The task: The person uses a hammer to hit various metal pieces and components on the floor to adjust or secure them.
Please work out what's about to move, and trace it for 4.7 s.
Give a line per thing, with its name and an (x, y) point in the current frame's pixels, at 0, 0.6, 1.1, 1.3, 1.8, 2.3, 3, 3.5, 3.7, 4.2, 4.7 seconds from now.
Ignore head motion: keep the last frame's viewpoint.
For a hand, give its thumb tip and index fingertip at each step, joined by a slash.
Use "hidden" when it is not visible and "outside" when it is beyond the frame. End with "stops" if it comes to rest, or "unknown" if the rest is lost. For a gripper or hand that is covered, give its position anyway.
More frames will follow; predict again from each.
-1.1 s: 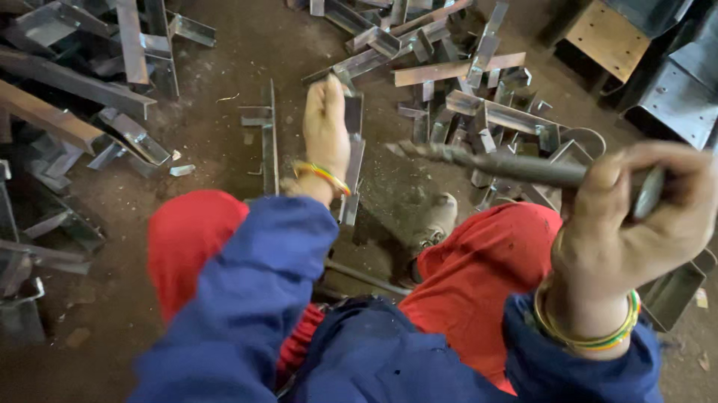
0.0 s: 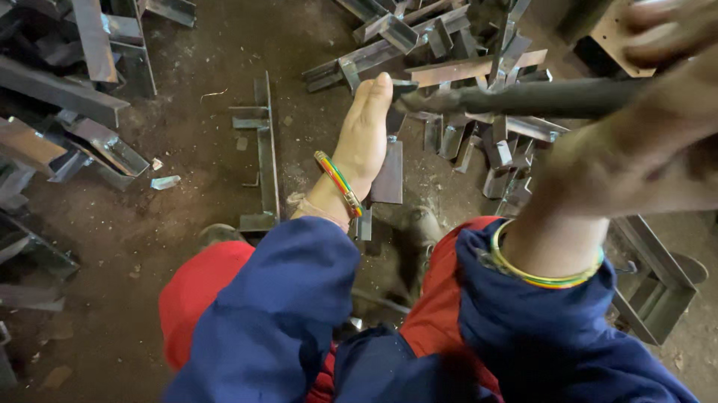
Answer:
large steel drill bit: (550, 98) (518, 112) (471, 111) (557, 116) (584, 93) (534, 107) (504, 124) (511, 131) (488, 135) (535, 135) (481, 132)
welded steel bracket: (389, 157) (390, 158) (406, 160) (409, 158) (410, 164) (400, 167) (391, 166) (390, 163) (386, 171) (389, 164) (377, 165)
left hand: (379, 78)/(399, 91) (380, 79)/(399, 94) (406, 80)/(421, 98) (403, 81)/(415, 100) (403, 94)/(417, 110) (398, 100)/(422, 105) (379, 94)/(400, 94) (371, 93)/(384, 85) (372, 96)/(390, 92) (374, 94)/(386, 89) (361, 86)/(378, 81)
right hand: (513, 43)/(535, 48) (530, 48)/(554, 43) (545, 56)/(575, 43) (553, 59)/(587, 44) (567, 64)/(609, 40) (656, 57)/(689, 46) (612, 76)/(579, 90) (634, 82)/(587, 101) (639, 83)/(589, 105) (627, 104)/(572, 128) (647, 95)/(581, 124)

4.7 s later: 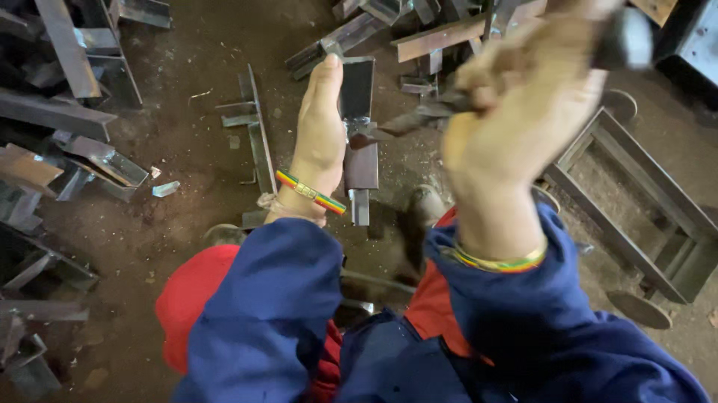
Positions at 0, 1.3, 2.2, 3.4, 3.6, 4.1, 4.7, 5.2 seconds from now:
large steel drill bit: (458, 103) (517, 102) (459, 99) (441, 119) (414, 130) (427, 137) (495, 134) (413, 123)
welded steel bracket: (360, 148) (351, 141) (350, 142) (354, 143) (360, 137) (359, 139) (359, 130) (353, 134)
left hand: (332, 65)/(352, 57) (305, 72)/(329, 62) (308, 69)/(331, 81) (303, 58)/(325, 46) (312, 56)/(334, 57) (310, 51)/(334, 49) (300, 52)/(323, 56) (291, 55)/(313, 57)
right hand: (642, 40)/(570, 82) (614, 46)/(549, 92) (598, 37)/(556, 62) (588, 78)/(516, 98) (532, 123)/(493, 115) (567, 151)/(516, 147) (614, 116)/(542, 136) (533, 106)/(486, 112)

